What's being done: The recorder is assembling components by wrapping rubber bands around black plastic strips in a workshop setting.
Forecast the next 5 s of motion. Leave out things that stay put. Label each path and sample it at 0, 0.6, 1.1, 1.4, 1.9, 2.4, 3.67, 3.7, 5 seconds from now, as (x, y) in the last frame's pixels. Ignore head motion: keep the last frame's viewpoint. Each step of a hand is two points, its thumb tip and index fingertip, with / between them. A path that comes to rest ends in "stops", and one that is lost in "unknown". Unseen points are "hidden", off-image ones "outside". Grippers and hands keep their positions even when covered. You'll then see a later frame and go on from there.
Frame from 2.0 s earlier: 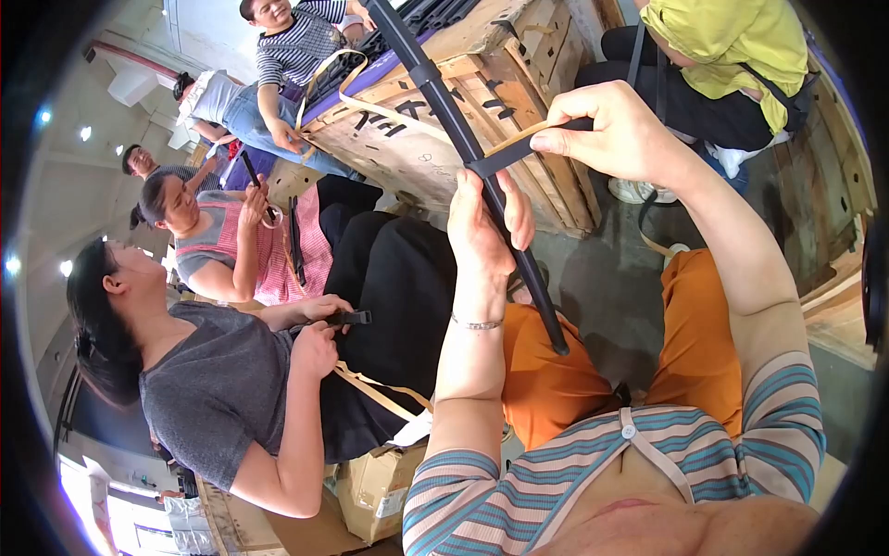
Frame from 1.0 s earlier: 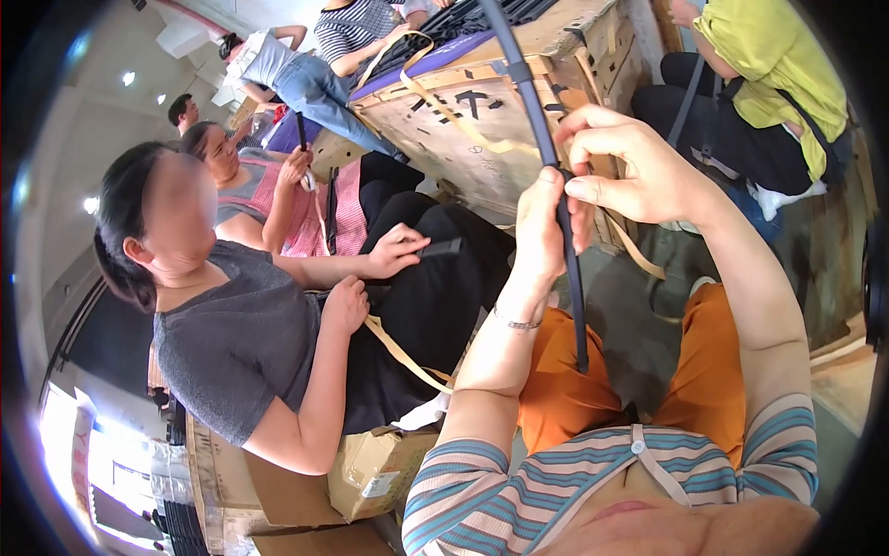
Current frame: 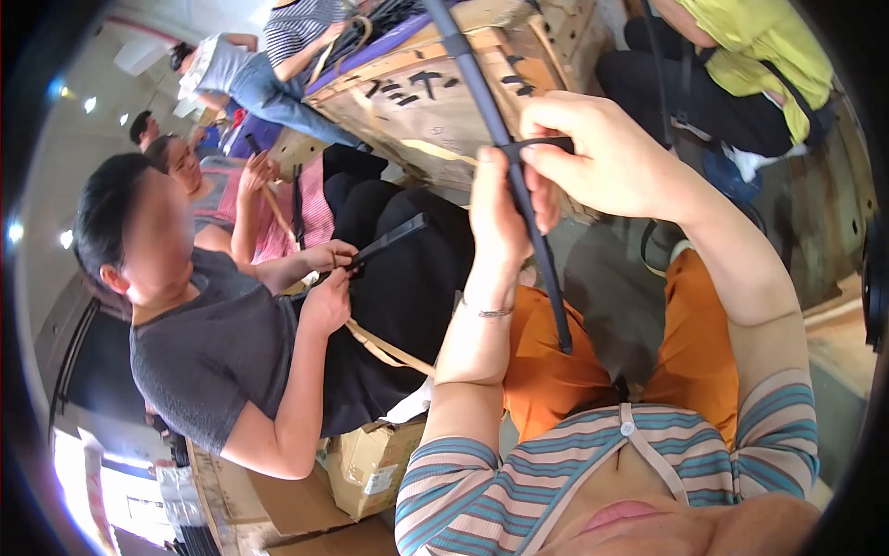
long black plastic strip: (506, 147) (498, 155) (515, 154) (520, 143) (536, 151) (550, 140) (563, 99) (555, 99) hidden
black rubber tape with tan backing: (542, 145) (536, 149) (576, 161) (571, 159) (586, 161) (601, 147) (598, 83) (594, 84) (560, 150)
left hand: (475, 145)/(531, 183) (466, 159)/(528, 202) (475, 148)/(529, 212) (531, 140)/(552, 201) (540, 153)/(576, 170) (533, 205)/(580, 241) (562, 177)/(587, 192) (557, 175)/(584, 191) unknown
right hand: (536, 149)/(556, 159) (528, 155)/(542, 156) (499, 104)/(494, 110) (502, 114)/(497, 110) (511, 106)/(510, 102) (543, 83)/(523, 76) (582, 69)/(585, 86) (585, 69)/(587, 86) (542, 141)/(551, 139)

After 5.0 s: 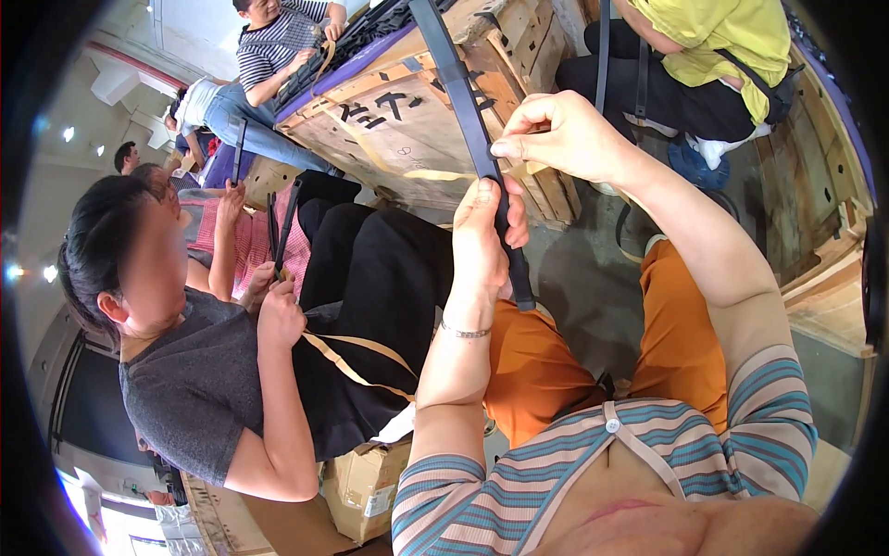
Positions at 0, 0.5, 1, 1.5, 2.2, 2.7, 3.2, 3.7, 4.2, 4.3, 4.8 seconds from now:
long black plastic strip: hidden (466, 128) (468, 131) (461, 138) (464, 150) (442, 147) (429, 144) (414, 162) (393, 175) (397, 179) (440, 172)
black rubber tape with tan backing: (520, 156) (513, 145) (511, 150) (499, 157) (492, 167) (510, 149) (515, 141) (509, 154) (512, 155) (512, 157) (475, 195)
right hand: (502, 149)/(511, 147) (498, 155)/(517, 146) (509, 154)/(530, 154) (489, 162)/(510, 162) (494, 168)/(514, 166) (518, 146)/(547, 149) (519, 136)/(554, 142) (517, 148)/(555, 153) (521, 151)/(575, 150) (518, 151)/(570, 150) (487, 205)/(491, 193)

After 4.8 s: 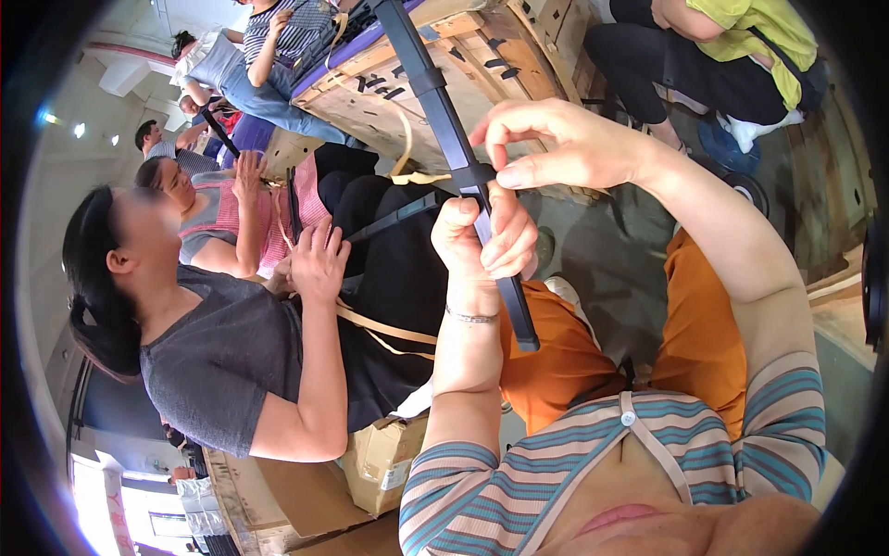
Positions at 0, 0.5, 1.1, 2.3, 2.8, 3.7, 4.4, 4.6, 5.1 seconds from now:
long black plastic strip: (456, 147) (476, 133) (552, 147) (531, 91) (561, 108) (476, 125) (503, 118) stops
black rubber tape with tan backing: (495, 172) (524, 148) hidden (508, 100) (595, 76) (546, 158) (536, 158) stops
left hand: (458, 201)/(490, 230) (495, 183)/(522, 208) (557, 246)/(558, 260) (581, 158)/(576, 193) (556, 170)/(582, 192) (514, 162)/(512, 170) (502, 168)/(529, 171) (504, 169)/(533, 172) (508, 170)/(535, 175)
right hand: (507, 183)/(512, 170) (518, 158)/(518, 150) (523, 152)/(521, 157) (515, 106)/(527, 107) (554, 28)/(559, 74) (564, 167)/(518, 151) (533, 153)/(539, 155) stops

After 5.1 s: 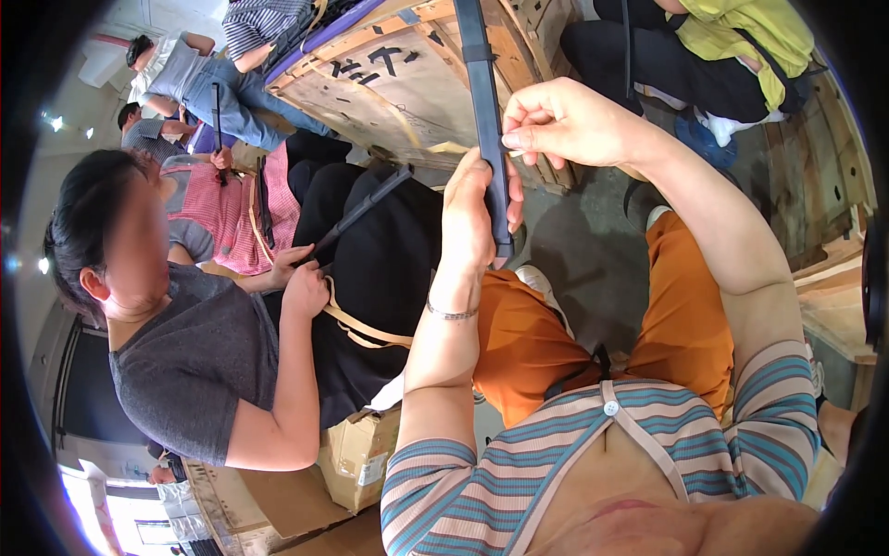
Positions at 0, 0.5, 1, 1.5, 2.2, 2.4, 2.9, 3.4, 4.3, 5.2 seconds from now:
long black plastic strip: (483, 103) (477, 103) (487, 111) (464, 93) (491, 104) (480, 103) (446, 102) (441, 104) (403, 115) (431, 114)
black rubber tape with tan backing: (514, 145) (507, 145) (522, 148) (507, 148) (519, 159) (513, 154) (496, 158) (491, 153) (485, 167) (478, 164)
left hand: (482, 160)/(510, 165) (483, 157)/(510, 171) (474, 155)/(505, 199) (461, 144)/(485, 181) (529, 193)/(518, 204) (513, 188)/(512, 199) (482, 196)/(478, 189) (453, 204)/(490, 195) (441, 219)/(445, 248) (442, 190)/(451, 216)
right hand: (509, 138)/(514, 143) (500, 141)/(510, 141) (519, 170)/(518, 161) (509, 150)/(492, 131) (506, 156)/(510, 160) (502, 151)/(515, 172) (507, 161)/(532, 164) (494, 158)/(525, 159) (495, 168)/(529, 163) (476, 157)/(491, 169)

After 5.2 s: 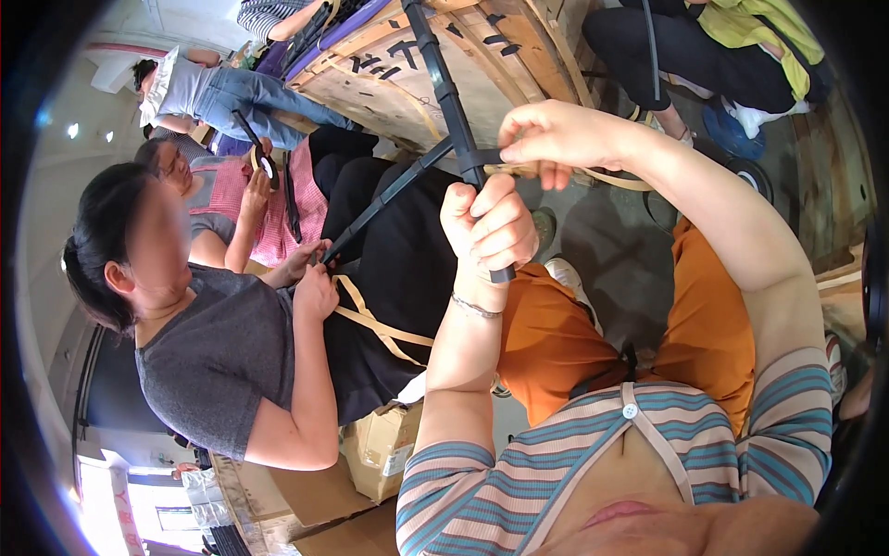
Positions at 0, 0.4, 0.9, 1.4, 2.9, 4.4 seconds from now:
long black plastic strip: (451, 108) (467, 109) (460, 126) (448, 126) (404, 108) hidden
black rubber tape with tan backing: (503, 158) (517, 164) (509, 174) (512, 167) (514, 121) (600, 124)
left hand: (465, 186)/(476, 213) (500, 178)/(512, 180) (487, 175)/(505, 187) (481, 178)/(506, 188) (461, 173)/(488, 209) outside
right hand: (501, 151)/(517, 164) (508, 156)/(520, 158) (510, 170)/(523, 166) (506, 179)/(524, 166) (515, 119)/(531, 135) (606, 124)/(616, 138)

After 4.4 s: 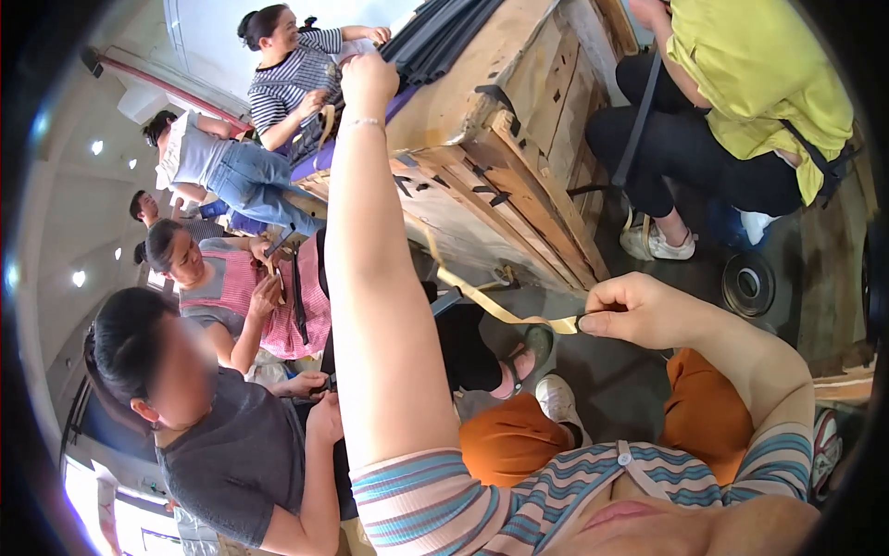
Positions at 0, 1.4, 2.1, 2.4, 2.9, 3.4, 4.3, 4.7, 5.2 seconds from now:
long black plastic strip: hidden (405, 159) (428, 283) (443, 268) (502, 303) (522, 303) (533, 309) (541, 309) (549, 306)
black rubber tape with tan backing: (578, 324) (586, 336) (627, 264) (562, 285) (557, 275) (555, 266) (560, 282) (566, 285) (581, 264)
left hand: (392, 67)/(376, 64) (419, 161)/(416, 183) (441, 324)/(510, 289) (434, 280)/(490, 258) (485, 303)/(518, 319) (509, 311)/(536, 327) (519, 320)/(546, 333) (528, 324)/(552, 337) (536, 315)/(563, 335)
right hand: (582, 328)/(593, 334) (594, 342)/(612, 340) (640, 237)/(633, 251) (561, 264)/(565, 272) (554, 275)/(560, 279) (559, 270)/(558, 267) (558, 294)/(571, 288) (560, 296)/(578, 290) (563, 281)/(575, 265)

